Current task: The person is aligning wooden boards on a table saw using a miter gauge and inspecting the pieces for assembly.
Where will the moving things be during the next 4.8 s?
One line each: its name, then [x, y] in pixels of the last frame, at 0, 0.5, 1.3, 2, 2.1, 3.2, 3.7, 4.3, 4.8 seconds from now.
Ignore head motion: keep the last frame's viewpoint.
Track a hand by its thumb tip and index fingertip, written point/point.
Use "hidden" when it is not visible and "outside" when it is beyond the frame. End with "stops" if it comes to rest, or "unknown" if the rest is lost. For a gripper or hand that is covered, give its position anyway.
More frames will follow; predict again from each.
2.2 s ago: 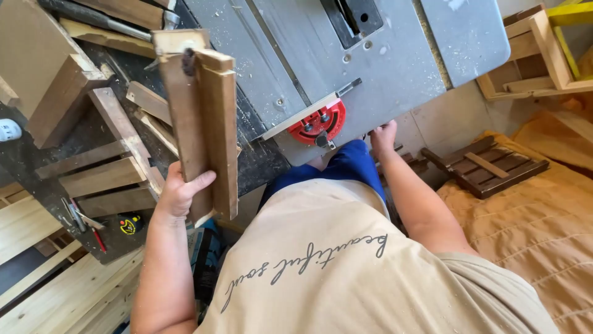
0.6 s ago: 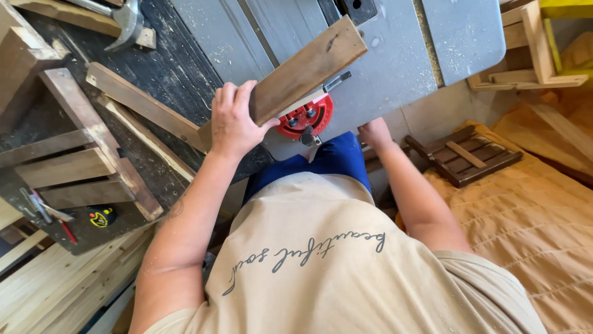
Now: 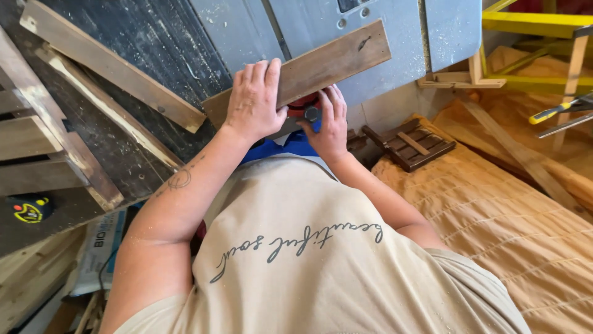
L-shaped joined brown wooden boards: [298, 77] [288, 72] [270, 9] outside outside outside outside outside outside
red miter gauge with black knob: [307, 103] [316, 105] [302, 78] [295, 63] [294, 60] [280, 24] [280, 18] [278, 10] outside
left hand: [286, 107]/[278, 62] [272, 81]/[276, 54] [255, 15]/outside outside outside outside outside outside outside
right hand: [297, 118]/[320, 91] [301, 110]/[326, 87] [289, 82]/[312, 61] [289, 74]/[310, 60] [290, 71]/[309, 58] [278, 28]/[286, 16] [277, 20]/[284, 11] [275, 20]/[283, 10] [269, 3]/outside

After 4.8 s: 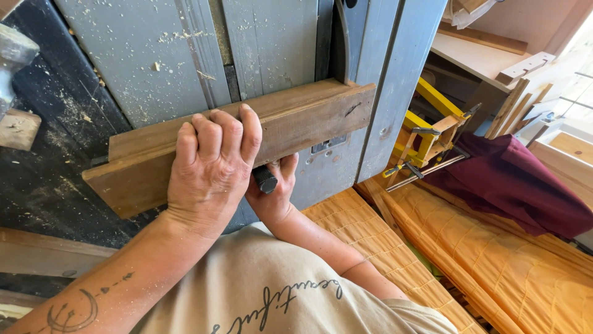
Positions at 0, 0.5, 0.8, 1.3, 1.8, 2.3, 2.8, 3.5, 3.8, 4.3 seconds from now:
L-shaped joined brown wooden boards: [250, 137] [249, 129] [246, 123] [241, 116] [248, 108] [246, 81] [240, 44] [197, 292] outside outside
red miter gauge with black knob: [265, 177] [264, 172] [263, 166] [261, 153] [248, 126] [225, 80] [225, 69] [225, 88] [244, 146] [257, 196]
left hand: [230, 136]/[243, 107] [225, 128]/[242, 99] [226, 120]/[239, 90] [220, 107]/[237, 76] [226, 100]/[242, 70] [216, 68]/[244, 24] [196, 82]/outside outside/[121, 301] outside outside
right hand: [252, 166]/[260, 152] [254, 161]/[257, 151] [252, 155]/[258, 142] [251, 148]/[257, 131] [239, 139]/[263, 114] [221, 109]/[267, 76] [228, 108]/[276, 79] [230, 144]/[254, 141] [246, 196]/[265, 193] [258, 239]/[275, 237]

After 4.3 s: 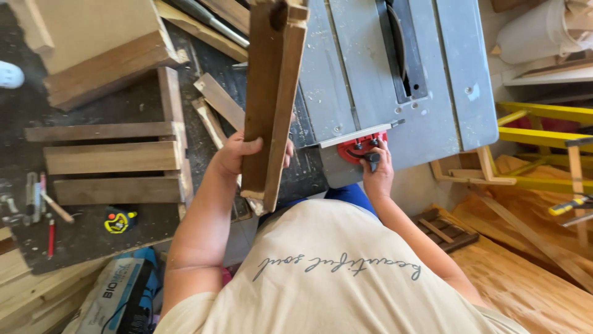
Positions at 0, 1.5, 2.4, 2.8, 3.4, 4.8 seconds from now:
L-shaped joined brown wooden boards: [272, 102] [270, 110] [333, 115] [370, 118] [366, 125] [355, 86]
left hand: [265, 141]/[287, 136] [282, 161]/[288, 137] [318, 151]/[315, 119] [358, 142]/[356, 105] [345, 137]/[357, 112] [349, 93]/[367, 75]
right hand: [359, 159]/[371, 152] [366, 171]/[378, 169] [362, 171]/[370, 174] [376, 181]/[384, 176] [356, 157]/[380, 139] [358, 132]/[365, 129]

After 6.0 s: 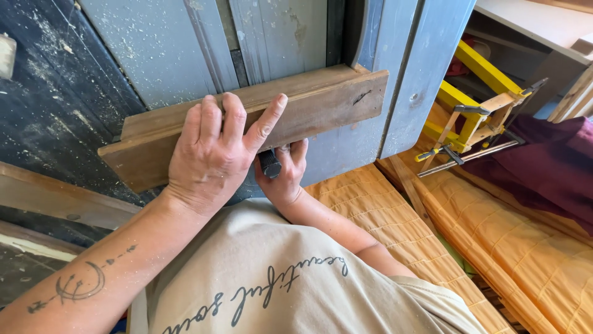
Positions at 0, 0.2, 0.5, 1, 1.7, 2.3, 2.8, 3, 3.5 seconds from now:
L-shaped joined brown wooden boards: [255, 123] [252, 120] [253, 120] [253, 117] [243, 100] [235, 83] [227, 63] [226, 47] [220, 4]
red miter gauge with black knob: [269, 162] [269, 160] [270, 157] [267, 136] [267, 125] [265, 111] [261, 97] [259, 84] [250, 52]
left hand: [227, 110]/[284, 98] [228, 108]/[283, 94] [228, 107]/[285, 92] [231, 105]/[289, 83] [228, 89]/[285, 59] [224, 67]/[281, 31] [216, 46]/[281, 7] [218, 34]/outside [217, 28]/outside
right hand: [260, 155]/[272, 144] [261, 151]/[270, 141] [262, 149]/[271, 135] [252, 139]/[268, 124] [251, 129]/[270, 106] [247, 115]/[268, 92] [241, 102]/[266, 75] [238, 93]/[264, 64] [226, 65]/[262, 29]

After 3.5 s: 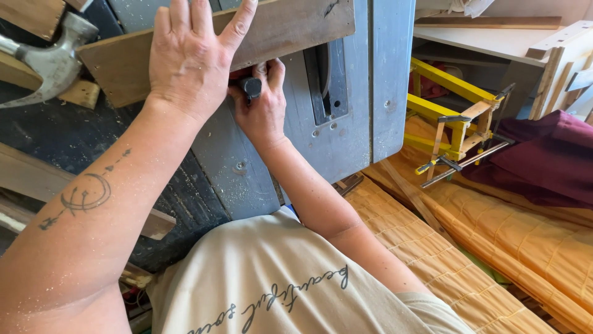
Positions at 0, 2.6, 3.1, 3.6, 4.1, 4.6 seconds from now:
L-shaped joined brown wooden boards: [225, 39] hidden [122, 102] [110, 238] outside outside
red miter gauge with black knob: [248, 79] [228, 33] [225, 55] [250, 140] [276, 209] [290, 224]
right hand: [232, 86]/[255, 59] [215, 59]/[250, 18] [222, 75]/[239, 55] [257, 144]/[267, 143] [279, 208]/[289, 209] [294, 234]/[310, 222]

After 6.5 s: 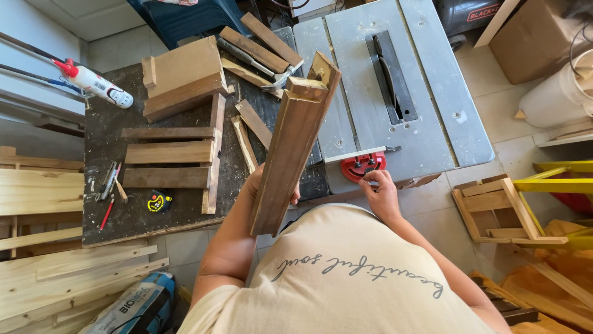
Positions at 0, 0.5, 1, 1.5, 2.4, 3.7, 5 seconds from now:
L-shaped joined brown wooden boards: [294, 148] [293, 153] [267, 156] [282, 157] [283, 159] [358, 149] [348, 110]
left hand: [281, 173]/[300, 170] [275, 178]/[294, 171] [266, 189]/[289, 182] [282, 184]/[300, 172] [284, 180]/[294, 185] [346, 157]/[355, 135] [345, 114]/[356, 101]
right hand: [361, 181]/[365, 179] [403, 194]/[402, 207] [385, 193]/[400, 189] [375, 194]/[382, 191] [396, 199]/[405, 189] [356, 175]/[377, 161] [355, 150]/[369, 145]

